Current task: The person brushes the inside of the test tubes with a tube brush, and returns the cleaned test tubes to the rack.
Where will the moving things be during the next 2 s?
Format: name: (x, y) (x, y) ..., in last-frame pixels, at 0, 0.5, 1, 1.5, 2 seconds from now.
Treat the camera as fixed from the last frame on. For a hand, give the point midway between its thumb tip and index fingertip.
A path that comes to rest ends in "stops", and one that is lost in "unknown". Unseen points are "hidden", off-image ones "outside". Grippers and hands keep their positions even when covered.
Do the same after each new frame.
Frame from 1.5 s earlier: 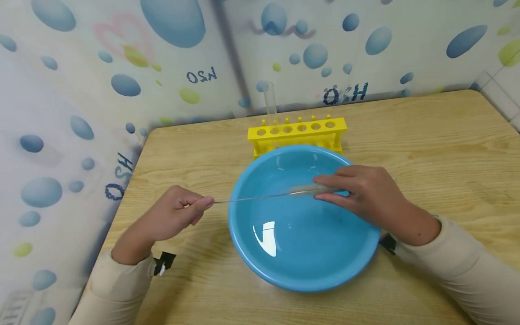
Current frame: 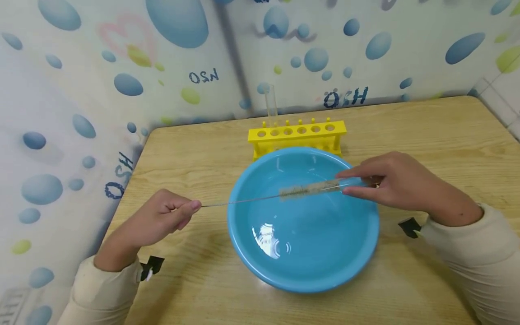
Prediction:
clear glass test tube: (366, 181) (369, 168) (358, 130) (322, 94) hidden
wire test tube brush: (260, 199) (244, 192) (238, 206) (262, 204) hidden
left hand: (182, 216) (166, 212) (179, 203) (210, 199) unknown
right hand: (339, 188) (357, 173) (352, 139) (310, 105) unknown

